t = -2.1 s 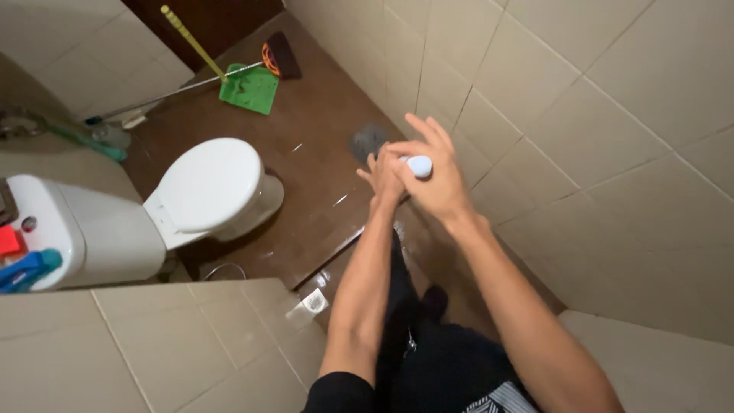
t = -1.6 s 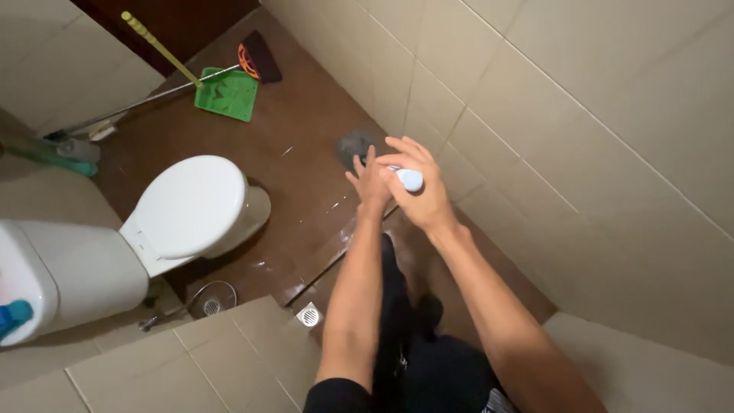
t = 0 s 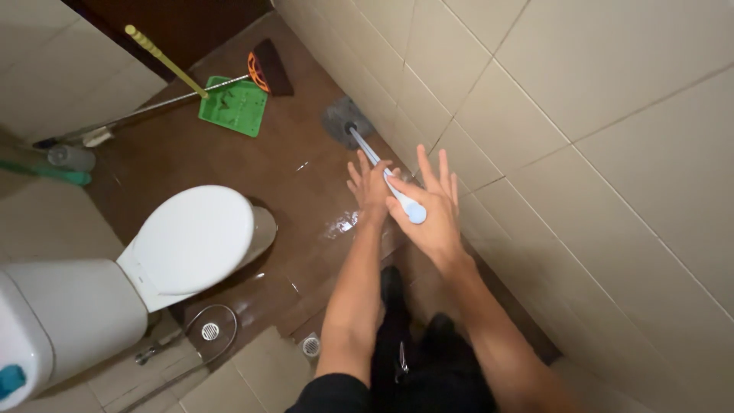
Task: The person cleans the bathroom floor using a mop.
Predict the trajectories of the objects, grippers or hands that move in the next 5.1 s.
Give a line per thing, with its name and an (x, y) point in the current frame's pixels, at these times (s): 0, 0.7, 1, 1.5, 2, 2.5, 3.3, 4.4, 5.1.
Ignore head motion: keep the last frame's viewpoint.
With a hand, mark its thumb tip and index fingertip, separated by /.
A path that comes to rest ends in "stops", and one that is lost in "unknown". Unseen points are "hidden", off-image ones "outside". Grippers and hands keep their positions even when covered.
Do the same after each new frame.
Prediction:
mop with light blue handle and gray head: (373, 157) (412, 188) (453, 199) (409, 244) (355, 254) (301, 264) (234, 317) (288, 283) (400, 226)
left hand: (399, 174)/(390, 163) (428, 178)/(422, 174) (454, 189)/(443, 186) (430, 224)/(409, 188) (374, 235)/(364, 197) (339, 248)/(317, 210) (270, 290)/(252, 268) (318, 249)/(304, 230) (425, 193)/(414, 172)
right hand: (388, 204)/(389, 178) (443, 209)/(436, 159) (508, 178)/(523, 111) (477, 183)/(467, 150) (406, 204)/(406, 158) (331, 207)/(340, 162) (246, 276)/(254, 235) (318, 237)/(303, 205) (509, 159)/(480, 125)

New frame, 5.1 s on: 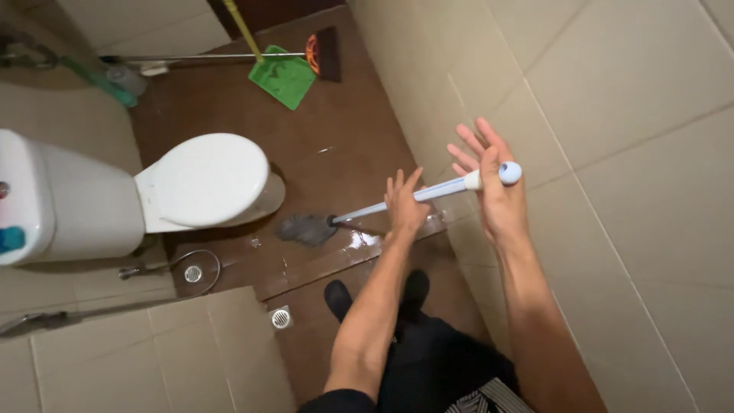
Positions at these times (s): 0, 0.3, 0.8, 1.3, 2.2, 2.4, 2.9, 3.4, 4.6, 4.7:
mop with light blue handle and gray head: (390, 203) (448, 191) (489, 188) (462, 183) (322, 210) (296, 215) (244, 231) (224, 253) (360, 192) (377, 188)
left hand: (425, 189)/(420, 166) (474, 185)/(470, 161) (510, 198)/(499, 150) (468, 193)/(471, 169) (347, 217)/(346, 196) (323, 224)/(322, 199) (285, 238)/(271, 207) (256, 254)/(251, 232) (389, 178)/(385, 167) (404, 174)/(400, 165)
right hand: (494, 147)/(482, 121) (565, 147)/(549, 119) (589, 161)/(579, 132) (543, 163)/(526, 142) (368, 179)/(370, 156) (332, 185)/(338, 157) (263, 203)/(288, 164) (242, 238)/(253, 202) (416, 148)/(405, 124) (438, 147)/(426, 124)

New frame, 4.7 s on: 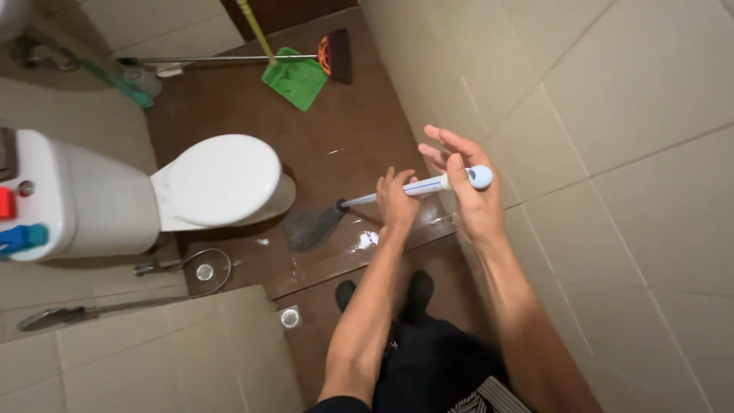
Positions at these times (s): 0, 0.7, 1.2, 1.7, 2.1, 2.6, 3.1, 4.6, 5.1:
mop with light blue handle and gray head: (390, 194) (382, 192) (349, 177) (317, 128) (273, 80) (230, 51) (208, 20) outside (201, 16)
left hand: (416, 180)/(412, 170) (395, 193)/(382, 174) (375, 187)/(354, 176) (338, 135)/(327, 129) (302, 96)/(288, 95) (264, 65)/(255, 66) (247, 36)/(233, 40) (221, 10)/(214, 15) (230, 27)/(221, 33)
right hand: (455, 156)/(442, 133) (420, 207)/(409, 184) (385, 211)/(373, 194) (343, 136)/(329, 124) (297, 84)/(287, 76) (258, 58)/(243, 46) (237, 17)/(224, 8) outside outside

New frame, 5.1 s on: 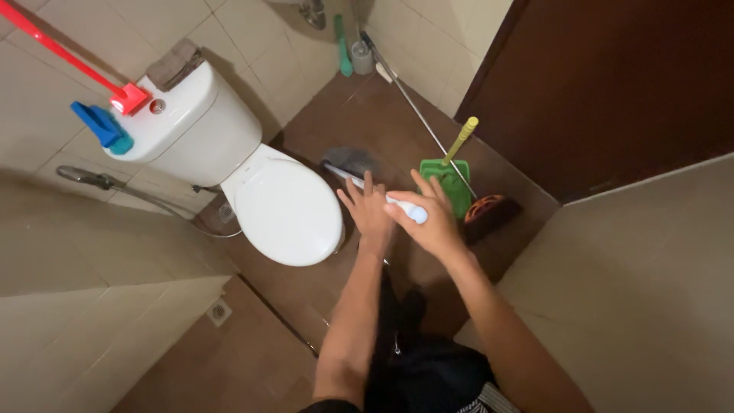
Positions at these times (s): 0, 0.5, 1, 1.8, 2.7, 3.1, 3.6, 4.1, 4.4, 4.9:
mop with light blue handle and gray head: (367, 186) (340, 149) (305, 114) (327, 153) (354, 168) (328, 147) (290, 132) (289, 146) (308, 157) (346, 175)
left hand: (388, 197)/(381, 188) (362, 172)/(356, 156) (330, 138)/(324, 125) (356, 165)/(339, 159) (383, 172)/(373, 169) (358, 157)/(348, 152) (323, 149)/(314, 141) (324, 170)/(306, 152) (346, 174)/(327, 159) (379, 181)/(363, 173)
right hand: (389, 211)/(392, 194) (355, 176)/(360, 157) (314, 139)/(320, 120) (343, 191)/(339, 154) (381, 192)/(365, 174) (349, 168)/(340, 152) (300, 156)/(292, 143) (303, 185)/(303, 177) (328, 199)/(323, 189) (365, 222)/(361, 211)

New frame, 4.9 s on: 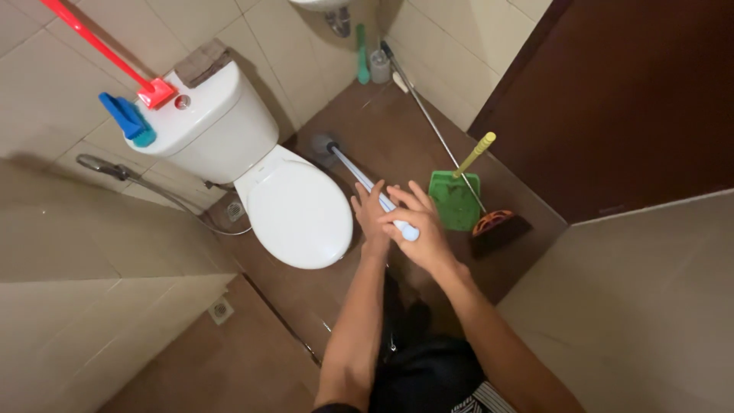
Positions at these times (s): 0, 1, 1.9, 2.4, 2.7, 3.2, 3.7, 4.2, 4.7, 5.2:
mop with light blue handle and gray head: (366, 184) (437, 190) (432, 167) (391, 129) (384, 99) (376, 93) (396, 106) (411, 124) (400, 169) (334, 265)
left hand: (396, 191)/(381, 182) (459, 194)/(454, 180) (448, 185)/(439, 164) (406, 155)/(402, 143) (400, 123)/(397, 110) (391, 116)/(387, 105) (416, 122)/(408, 115) (416, 122)/(400, 109) (409, 173)/(396, 169) (352, 251)/(338, 236)
right hand: (385, 232)/(382, 221) (440, 211)/(434, 200) (439, 191)/(435, 173) (395, 159)/(395, 142) (386, 116)/(388, 97) (375, 112)/(381, 96) (400, 114)/(407, 103) (405, 101)/(397, 98) (397, 79)/(374, 65) (324, 188)/(304, 176)

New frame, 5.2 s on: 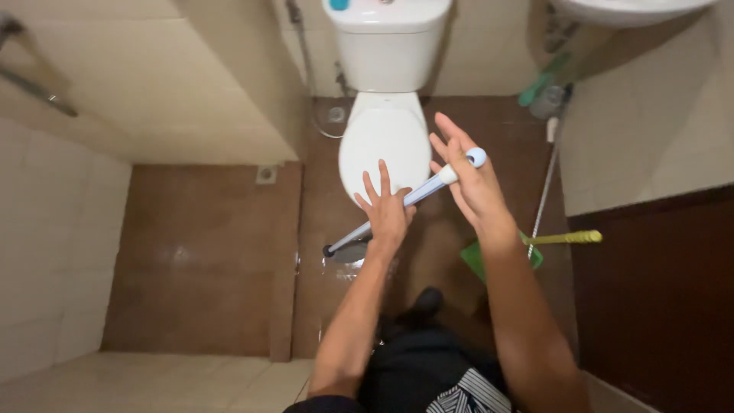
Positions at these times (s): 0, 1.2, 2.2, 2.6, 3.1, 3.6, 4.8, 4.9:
mop with light blue handle and gray head: (395, 208) (319, 252) (341, 315) (322, 318) (309, 291) (317, 186) (339, 64) (337, 70)
left hand: (411, 213)/(411, 192) (345, 243)/(333, 224) (350, 298)/(332, 280) (338, 298)/(309, 285) (325, 273)/(284, 259) (328, 181)/(286, 153) (347, 88)/(313, 55) (348, 90)/(312, 60)
right hand: (455, 141)/(442, 122) (324, 218)/(310, 186) (348, 284)/(307, 251) (311, 279)/(283, 255) (284, 227)/(257, 207) (294, 65)/(269, 42) outside outside

